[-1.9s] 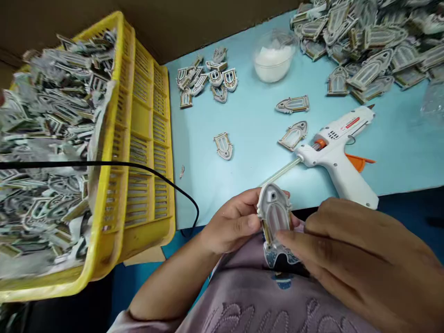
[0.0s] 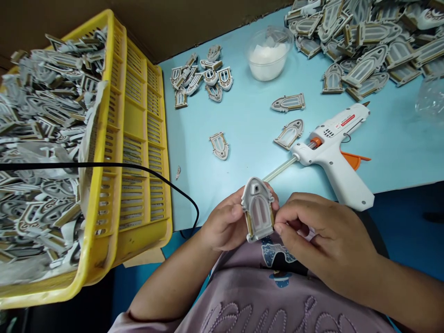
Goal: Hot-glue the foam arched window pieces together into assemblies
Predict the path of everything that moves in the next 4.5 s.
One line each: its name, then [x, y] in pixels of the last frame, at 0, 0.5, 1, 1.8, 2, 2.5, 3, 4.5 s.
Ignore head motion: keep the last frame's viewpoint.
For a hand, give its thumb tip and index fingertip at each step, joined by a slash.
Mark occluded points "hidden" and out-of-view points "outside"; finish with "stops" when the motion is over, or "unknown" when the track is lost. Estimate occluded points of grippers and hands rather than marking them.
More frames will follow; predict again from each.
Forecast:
foam arched window assembly: [258, 210] [249, 205] [262, 206] [280, 90] [307, 85] stops
foam arched window assembly: [219, 145] [219, 145] [219, 145] [219, 145] [219, 145] [223, 145] [270, 226] [258, 218]
left hand: [243, 207]/[271, 195] [231, 197]/[266, 194] [242, 201]/[272, 194] [294, 88]/[286, 79] [316, 91]/[310, 71] [234, 157]/[215, 122] [278, 269]/[280, 168] [239, 231]/[270, 196]
right hand: [287, 223]/[286, 238] [313, 239]/[303, 226] [301, 226]/[298, 177] outside outside outside [302, 207]/[264, 195] [298, 238]/[267, 230]

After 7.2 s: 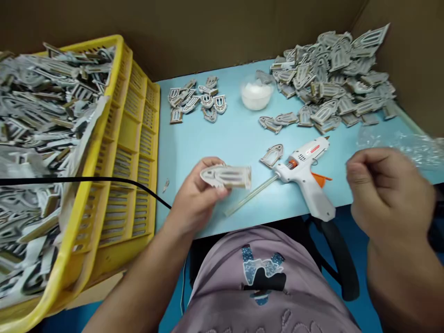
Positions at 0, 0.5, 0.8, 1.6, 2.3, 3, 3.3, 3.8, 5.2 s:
foam arched window assembly: [226, 177] [304, 117] [303, 119] hidden hidden hidden hidden hidden hidden
left hand: [231, 190]/[226, 167] [308, 127]/[305, 109] [303, 126]/[298, 107] [365, 206]/[351, 185] unknown
right hand: [345, 166]/[340, 167] [294, 191]/[288, 174] [281, 184]/[284, 182] unknown

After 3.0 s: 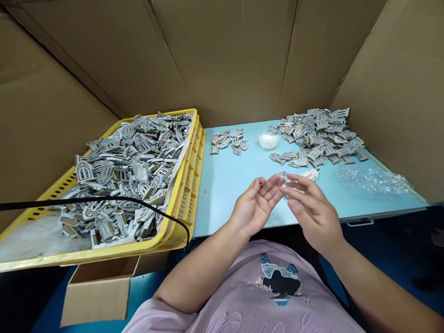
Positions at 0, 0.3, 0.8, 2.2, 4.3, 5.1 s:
left hand: [260, 179]/[265, 183] [264, 183]/[270, 173] [289, 193]/[294, 179] [318, 203]/[319, 186] [296, 192]/[338, 183] [299, 190]/[310, 191]
right hand: [287, 203]/[279, 189] [269, 214]/[270, 188] [315, 183]/[308, 163] [330, 198]/[313, 188] [326, 180]/[356, 124] [356, 174]/[352, 177]

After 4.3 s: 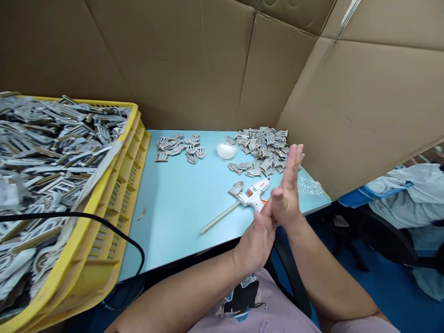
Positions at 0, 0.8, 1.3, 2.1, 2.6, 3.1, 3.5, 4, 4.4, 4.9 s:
foam arched window assembly: [237, 189] [237, 189] [237, 189] [237, 189] [237, 189] [234, 190] [233, 179] [223, 160] stops
white hot glue gun: [254, 195] [254, 195] [254, 195] [259, 191] [255, 185] stops
foam arched window piece: [191, 158] [191, 158] [191, 158] [192, 159] [191, 185] [199, 204] [201, 200] [201, 168] stops
left hand: [252, 204]/[284, 192] [254, 200]/[263, 199] [277, 265]/[282, 244] [197, 163]/[192, 159] [184, 180]/[186, 190] [191, 191]/[192, 191] [213, 202]/[200, 180] [213, 173]/[221, 174] [212, 177]/[222, 177] [215, 180]/[224, 181]
right hand: [276, 192]/[294, 145] [295, 183]/[293, 185] [297, 182]/[302, 187] [263, 207]/[267, 197] [264, 197]/[271, 188] [241, 196]/[230, 186] [237, 183]/[231, 178] [234, 169]/[219, 140] [236, 165]/[228, 153] [232, 165]/[223, 159]

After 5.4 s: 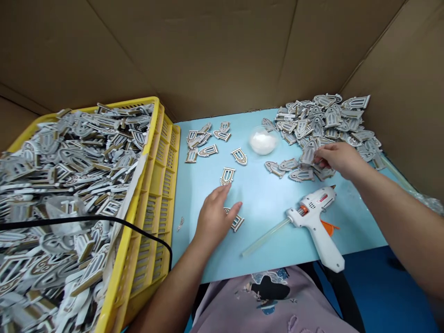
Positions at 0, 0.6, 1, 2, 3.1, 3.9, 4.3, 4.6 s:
foam arched window piece: [234, 220] [234, 220] [234, 220] [234, 220] [233, 227] [217, 213] stops
foam arched window piece: [228, 176] [228, 176] [227, 181] [224, 195] [211, 191] stops
foam arched window piece: [239, 156] [239, 156] [239, 156] [244, 181] [237, 189] stops
foam arched window piece: [222, 135] [222, 135] [222, 135] [222, 135] [222, 135] [228, 152] [245, 208] [249, 197]
foam arched window piece: [225, 127] [225, 127] [225, 127] [225, 127] [225, 127] [224, 160] [226, 223] [217, 217]
left hand: [238, 203]/[233, 185] [270, 194]/[264, 172] [259, 187]/[233, 154] [223, 189]/[223, 175] [239, 240]/[225, 214] [216, 235]/[227, 224] [231, 234]/[230, 218] [235, 235]/[232, 221]
right hand: [310, 151]/[312, 157] [299, 143]/[272, 154] [284, 181]/[272, 199] [237, 178]/[238, 176] [230, 220]/[234, 210] [222, 156]/[226, 150] [239, 215]/[237, 204] [248, 201]/[244, 189]

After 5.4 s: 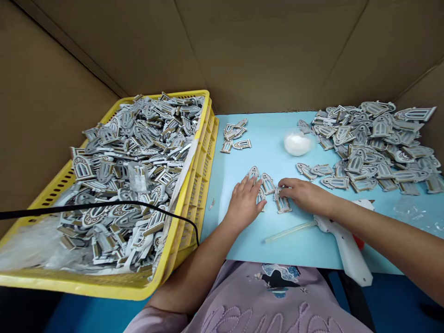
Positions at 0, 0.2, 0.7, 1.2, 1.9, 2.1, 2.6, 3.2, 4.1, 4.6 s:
white hot glue gun: [341, 228] [341, 228] [341, 228] [341, 228] [341, 228] [341, 228] [341, 228] [341, 228] [360, 226] outside
foam arched window piece: [268, 183] [268, 183] [262, 182] [259, 184] stops
foam arched window piece: [282, 201] [281, 200] [280, 206] [279, 185] [272, 184] stops
foam arched window piece: [241, 144] [241, 144] [241, 144] [241, 144] [240, 143] [244, 149] [287, 183] stops
left hand: [263, 201]/[263, 181] [262, 206]/[260, 190] [263, 209]/[257, 191] [263, 211]/[261, 194] [261, 209]/[257, 190] [259, 206]/[253, 188] [261, 210]/[259, 193] [258, 207]/[257, 192] [263, 209]/[261, 194] [262, 209]/[260, 194]
right hand: [286, 197]/[280, 197] [281, 199]/[272, 187] [262, 184]/[264, 175] [277, 189]/[276, 180] [243, 148]/[243, 141] [244, 153]/[246, 148] [288, 181]/[292, 174] [297, 140]/[300, 135] [349, 249]/[353, 228] [430, 277]/[405, 245]

